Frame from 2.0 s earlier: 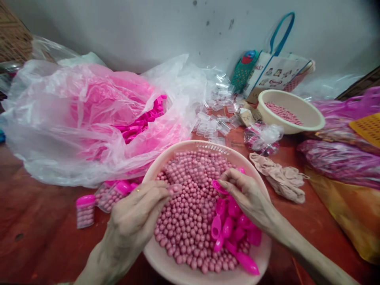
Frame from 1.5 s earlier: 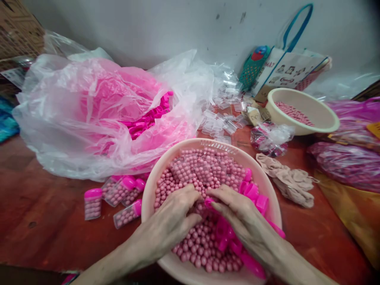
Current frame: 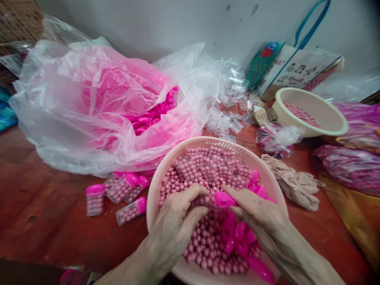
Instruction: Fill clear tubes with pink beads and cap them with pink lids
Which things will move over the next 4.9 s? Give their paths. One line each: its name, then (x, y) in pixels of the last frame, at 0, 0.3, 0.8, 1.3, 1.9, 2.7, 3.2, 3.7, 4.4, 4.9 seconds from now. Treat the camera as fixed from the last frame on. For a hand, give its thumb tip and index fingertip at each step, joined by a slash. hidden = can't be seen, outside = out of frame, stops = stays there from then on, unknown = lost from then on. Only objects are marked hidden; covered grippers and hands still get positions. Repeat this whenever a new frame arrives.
clear tube of pink beads: (205, 202) (205, 209) (205, 206) (205, 207) (207, 211) (204, 212) (203, 214) (200, 219) (195, 213) (191, 206)
pink flip lid: (224, 199) (219, 210) (218, 203) (216, 201) (217, 205) (213, 206) (212, 207) (208, 204) (201, 197) (196, 188)
left hand: (206, 209)/(215, 201) (211, 214)/(221, 213) (209, 212)/(215, 195) (210, 215)/(219, 195) (207, 217)/(212, 201) (209, 219)/(216, 218) (210, 223)/(217, 217) (204, 205)/(205, 210) (200, 197)/(200, 203) (196, 192)/(200, 191)
right hand: (231, 206)/(216, 189) (228, 216)/(217, 224) (225, 204)/(227, 224) (226, 210)/(208, 199) (231, 215)/(221, 192) (227, 219)/(211, 192) (226, 217)/(211, 197) (202, 228)/(207, 188) unknown

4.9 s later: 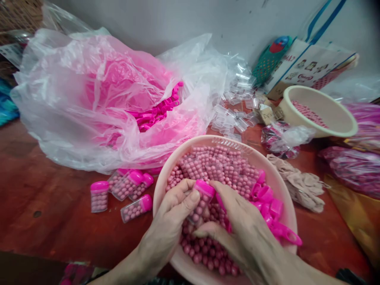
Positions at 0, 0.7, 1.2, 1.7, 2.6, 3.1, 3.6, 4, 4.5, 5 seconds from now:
clear tube of pink beads: (199, 207) (200, 211) (206, 212) (204, 213) (201, 215) (200, 216) (107, 215) (126, 200) (118, 203) (118, 203)
pink flip lid: (204, 188) (209, 197) (216, 206) (214, 207) (212, 204) (203, 202) (115, 199) (135, 195) stops
left hand: (204, 193)/(207, 191) (211, 202)/(212, 200) (213, 219)/(219, 203) (216, 215)/(221, 199) (211, 206)/(211, 186) (206, 206)/(212, 189) (124, 210)/(112, 187) (134, 194)/(129, 175) (192, 175)/(197, 167) (209, 187)/(213, 184)
right hand: (205, 213)/(206, 185) (221, 206)/(209, 211) unknown

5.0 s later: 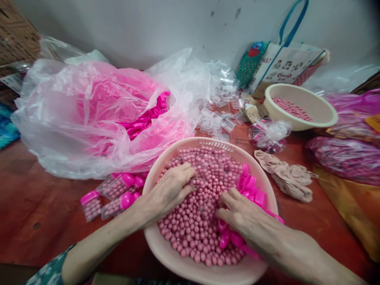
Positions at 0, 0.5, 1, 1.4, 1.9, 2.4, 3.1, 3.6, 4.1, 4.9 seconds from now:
clear tube of pink beads: (195, 182) (195, 196) (186, 201) (182, 199) (182, 200) (188, 201) (179, 202) (182, 203) (179, 201) (181, 197)
pink flip lid: (224, 207) (210, 193) (194, 193) (189, 191) (190, 193) (195, 195) (185, 194) (187, 189) (185, 186) (187, 187)
left hand: (194, 185)/(198, 182) (194, 202)/(196, 197) (194, 207)/(193, 210) (190, 204)/(187, 210) (190, 204)/(187, 212) (192, 205)/(191, 213) (187, 200)/(187, 209) (185, 193)/(187, 183) (181, 189)/(185, 176) (185, 196)/(192, 182)
right hand: (247, 233)/(222, 218) (212, 197)/(205, 194) (203, 200)/(190, 189) (202, 199)/(188, 191) (205, 202)/(184, 186) (211, 207)/(190, 188) (203, 207)/(187, 184) (201, 205)/(192, 182) (178, 210)/(187, 191) (195, 191)/(189, 202)

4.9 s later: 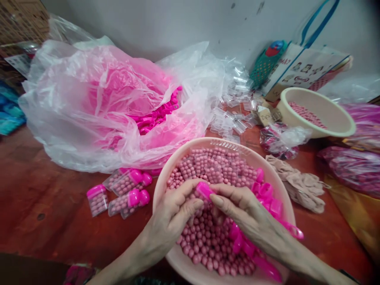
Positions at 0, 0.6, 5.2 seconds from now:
clear tube of pink beads: (198, 200) (199, 204) (115, 191)
pink flip lid: (205, 191) (208, 196) (131, 187)
left hand: (202, 200)/(209, 185) (201, 208)/(212, 185) (211, 206)/(214, 211)
right hand: (216, 196)/(207, 207) (211, 207)/(204, 207) unknown

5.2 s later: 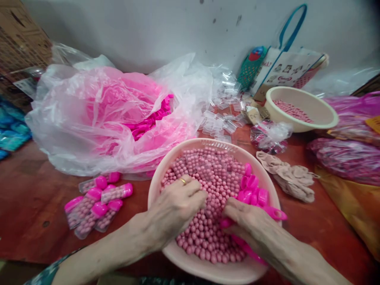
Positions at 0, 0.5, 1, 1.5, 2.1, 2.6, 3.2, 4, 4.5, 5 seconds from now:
clear tube of pink beads: hidden hidden (215, 210) (210, 204) (210, 203) (205, 203) (203, 201) (200, 200) (203, 204) (205, 206)
pink flip lid: hidden (234, 213) (231, 196) (217, 194) (220, 198) (215, 197) (213, 197) (212, 197) (218, 202) (217, 203)
left hand: (200, 199)/(204, 204) (218, 216)/(227, 214) (224, 218)/(220, 205) (220, 218)/(222, 200) (220, 216)/(229, 188) (211, 212)/(218, 185) (214, 210)/(216, 209) (208, 207)/(213, 206) (212, 210)/(216, 209) (211, 213)/(216, 209)

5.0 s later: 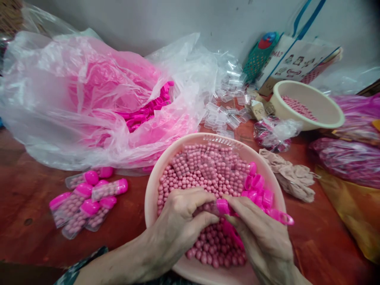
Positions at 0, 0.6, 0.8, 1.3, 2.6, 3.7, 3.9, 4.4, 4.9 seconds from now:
clear tube of pink beads: (208, 208) (207, 210) (208, 208) (210, 210) (208, 208) (208, 219) (206, 214) (210, 211) (213, 208)
pink flip lid: (223, 207) (220, 209) (222, 209) (223, 210) (221, 205) (226, 214) (223, 210) (224, 209) (225, 207)
left hand: (215, 216)/(219, 213) (213, 217)/(220, 215) (214, 214)/(220, 209) (209, 218)/(216, 215) (213, 219)/(218, 215) (223, 230)/(228, 226) (221, 225)/(229, 221) (218, 218)/(223, 221) (214, 213)/(214, 225)
right hand: (236, 216)/(227, 200) (235, 215)/(225, 199) (234, 217)/(228, 200) (233, 218)/(222, 204) (228, 212)/(218, 202) unknown

